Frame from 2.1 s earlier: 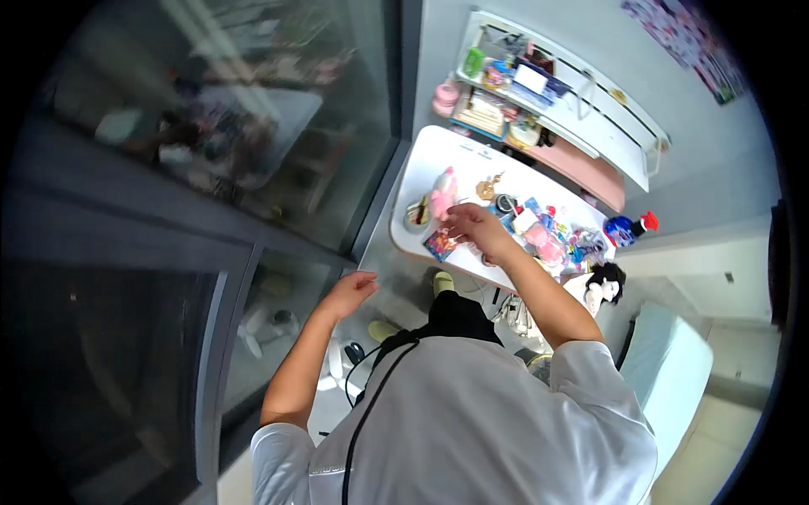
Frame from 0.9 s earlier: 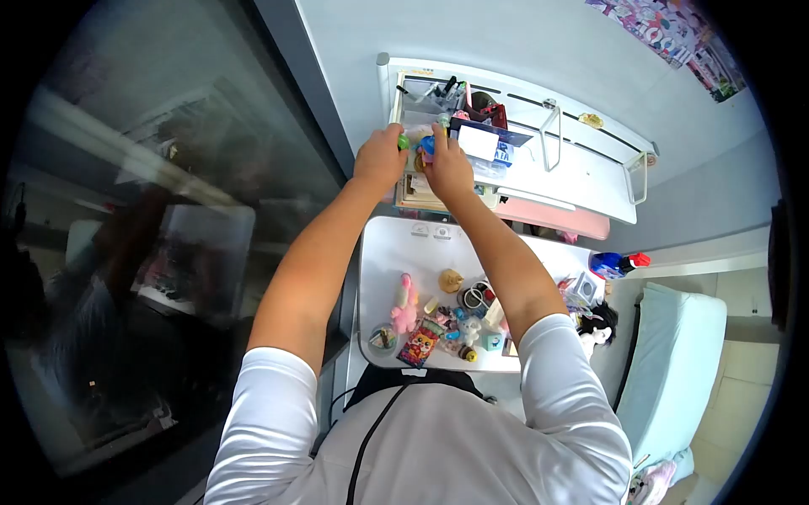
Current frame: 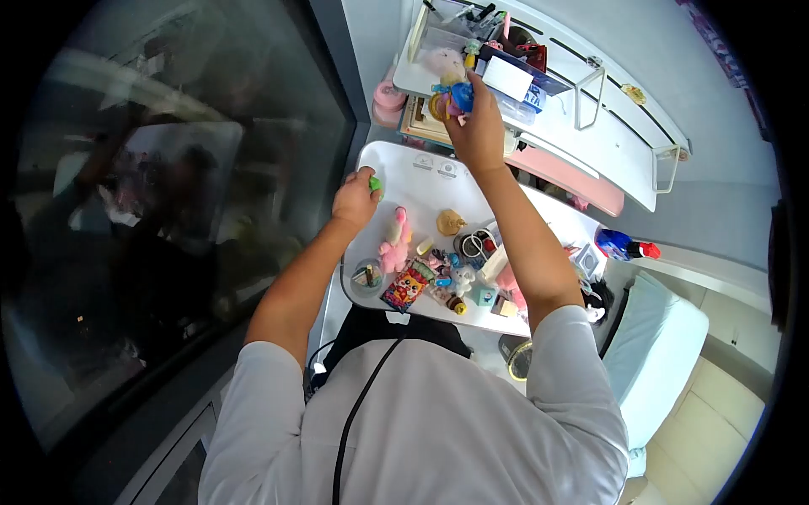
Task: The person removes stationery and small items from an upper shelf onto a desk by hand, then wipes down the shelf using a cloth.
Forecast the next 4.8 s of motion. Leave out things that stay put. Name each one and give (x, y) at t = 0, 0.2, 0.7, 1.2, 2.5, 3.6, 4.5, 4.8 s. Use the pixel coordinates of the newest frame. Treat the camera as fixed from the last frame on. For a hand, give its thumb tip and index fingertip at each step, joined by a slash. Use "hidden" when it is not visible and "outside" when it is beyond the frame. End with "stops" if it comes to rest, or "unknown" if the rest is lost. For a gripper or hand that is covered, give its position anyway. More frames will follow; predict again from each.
small green box: (374, 184) (379, 197) (386, 206) (387, 202) hidden hidden (380, 198) (380, 198)
blue and gold carousel toy: (451, 101) (433, 144) (407, 187) (404, 194) (412, 195) stops
long card with small packages: (518, 82) (518, 82) (518, 82) (518, 82) (516, 83) (516, 90) (529, 129) (494, 214)
left hand: (377, 191)/(371, 173) (380, 203)/(373, 185) (385, 215)/(379, 196) (386, 216)/(381, 187) (500, 106)/(475, 74) (504, 97)/(475, 88) (507, 147)/(481, 133) (467, 236)/(443, 219)
right hand: (449, 107)/(470, 74) (434, 159)/(448, 119) (405, 198)/(414, 169) (414, 212)/(419, 169) (521, 95)/(536, 100) (536, 88)/(554, 101) (554, 141)/(554, 141) (522, 225)/(524, 216)

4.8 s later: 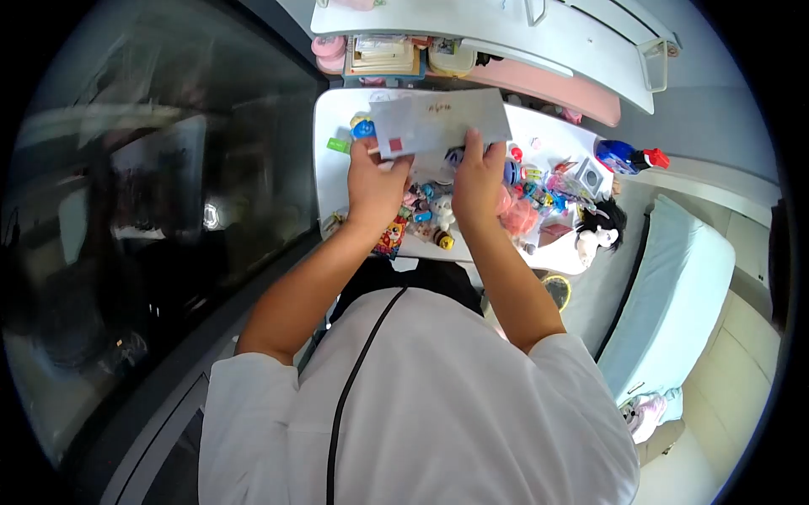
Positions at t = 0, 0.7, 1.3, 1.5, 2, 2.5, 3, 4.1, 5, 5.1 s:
long card with small packages: (439, 126) (418, 201) (419, 201) (419, 200) (420, 200) stops
dark pen cup: outside outside outside outside outside outside outside outside (469, 125) (488, 137)
small red card: outside outside outside outside outside outside outside outside (485, 126) (506, 139)
left hand: (411, 156)/(384, 144) (388, 210)/(375, 197) (386, 221)/(381, 199) (384, 224)/(381, 202) (392, 227)/(386, 212) (392, 227)/(388, 217) (387, 230)/(386, 214) (394, 238)/(392, 233) (383, 250)/(381, 254) (385, 250)/(385, 254)
right hand: (474, 132)/(478, 123) (434, 210)/(443, 199) (441, 220)/(440, 213) (461, 239)/(466, 223) (455, 249)/(458, 238) (452, 255)/(461, 235) (467, 156)/(480, 133) outside (498, 137)/(493, 134) (514, 156)/(512, 149)

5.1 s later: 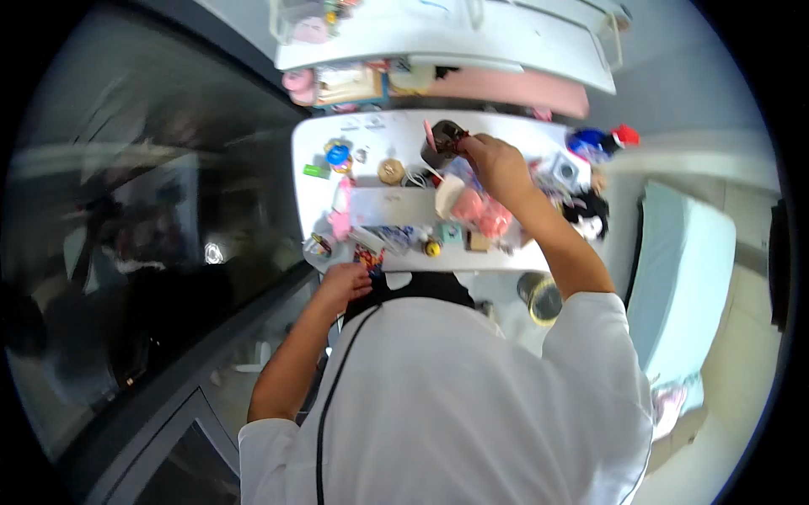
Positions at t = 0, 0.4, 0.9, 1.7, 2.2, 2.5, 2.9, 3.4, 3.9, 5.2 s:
dark pen cup: (442, 143) (532, 270) (551, 255) (554, 241) stops
small red card: (460, 141) (544, 281) (556, 263) (555, 266) (559, 248) hidden hidden hidden hidden hidden
round pink case: (311, 30) (311, 30) (311, 30) (311, 30) (311, 30) (311, 30) (311, 30) (311, 30) (306, 28) outside
left hand: (362, 264)/(365, 268) (373, 254)/(372, 256) (393, 243)/(392, 245) (396, 245)/(394, 246) (390, 244)/(390, 246) (398, 186)/(400, 186) (334, 138)/(343, 138) (306, 77)/(310, 81) (312, 41)/(308, 24) outside
right hand: (468, 156)/(466, 150) (542, 291)/(545, 286) (553, 273)/(555, 270) (560, 271)/(566, 274) (551, 271)/(568, 271) (501, 179)/(520, 163) outside outside stops

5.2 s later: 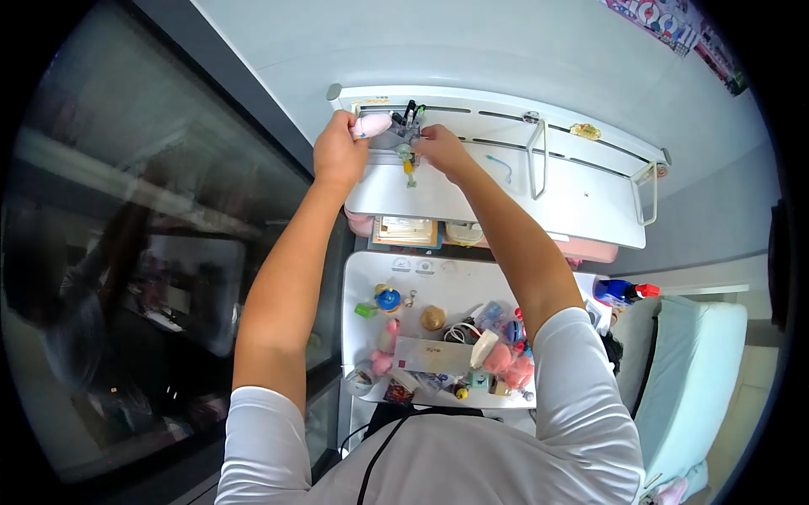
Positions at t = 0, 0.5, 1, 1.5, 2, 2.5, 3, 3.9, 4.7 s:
round pink case: (370, 125) (353, 169) (336, 218) (376, 303) (443, 385) (455, 439) (492, 456) (531, 446) (513, 435)
clear organizer with pens: (396, 136) (386, 137) (406, 144) (471, 191) (548, 350) (544, 452) (574, 433) (579, 394) (578, 395)
left hand: (365, 137)/(353, 124) (355, 176)/(357, 177) (340, 226)/(341, 224) (380, 311)/(379, 305) (440, 393)/(439, 384) (450, 445)/(451, 435) (487, 459)/(487, 450) (525, 450)/(520, 441) (508, 437)/(502, 431)
right hand: (414, 145)/(423, 136) (412, 139)/(417, 138) (429, 146)/(441, 148) (499, 196)/(507, 206) (570, 357)/(573, 359) (551, 461)/(550, 461) (578, 441)/(579, 442) (585, 397)/(586, 397) (596, 392)/(597, 381)

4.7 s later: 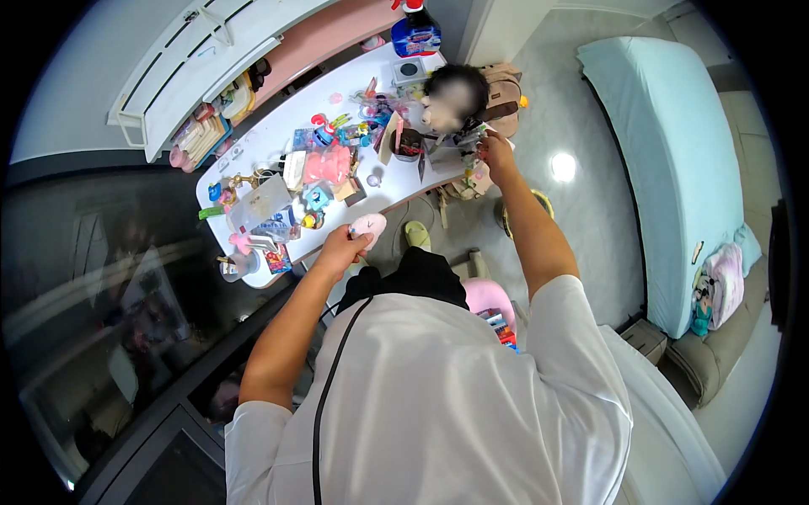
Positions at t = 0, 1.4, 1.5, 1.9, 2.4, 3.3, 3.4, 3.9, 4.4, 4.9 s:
round pink case: (368, 229) (363, 205) stops
thin light blue stick: (205, 52) (205, 52) (205, 52) (205, 52) (215, 50) outside (290, 0) (321, 94) (369, 232) (405, 182)
left hand: (372, 235)/(367, 234) (355, 223)/(338, 226) (338, 209)/(328, 208) (201, 77)/(201, 68) (201, 59)/(202, 58) outside outside (279, 7)/(278, 10) (386, 222)/(385, 222) (411, 182)/(405, 176)
right hand: (486, 139)/(482, 129) (495, 203)/(492, 194) (497, 209)/(494, 200) (494, 257)/(495, 249) (453, 303)/(457, 295) (447, 293)/(451, 287) (446, 300)/(449, 295) (438, 325)/(436, 319) (429, 312)/(434, 306) (435, 335)/(436, 330)

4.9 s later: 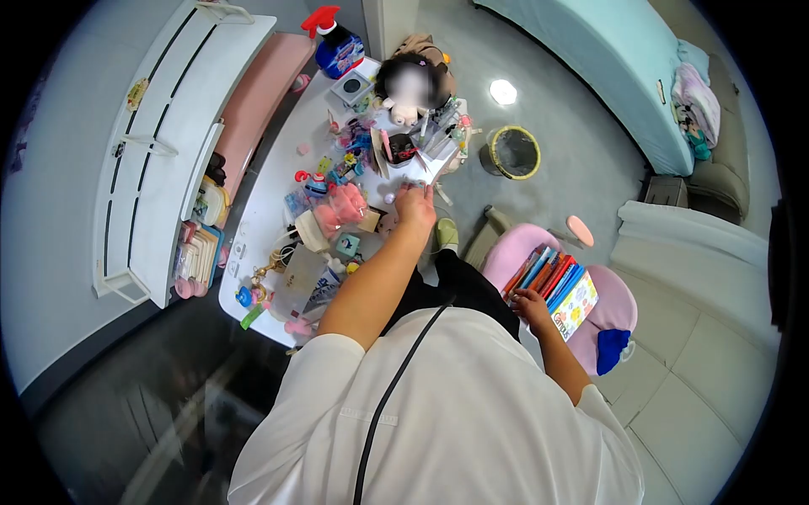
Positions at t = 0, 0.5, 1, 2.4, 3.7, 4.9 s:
thin light blue stick: (415, 184) hidden hidden (406, 205) hidden hidden
blue cloth: (612, 348) (612, 348) (609, 340) (626, 263) (238, 33) (219, 52)
left hand: (420, 181)/(410, 179) (414, 185)/(417, 188) (566, 236)/(556, 238) (331, 331)/(341, 323) (287, 339)/(297, 329) (283, 317)/(296, 309)
right hand: (516, 297)/(513, 292) (548, 286)/(547, 283) (607, 356)/(619, 353) (666, 282)/(658, 253) (245, 42)/(241, 32) (191, 83)/(196, 72)

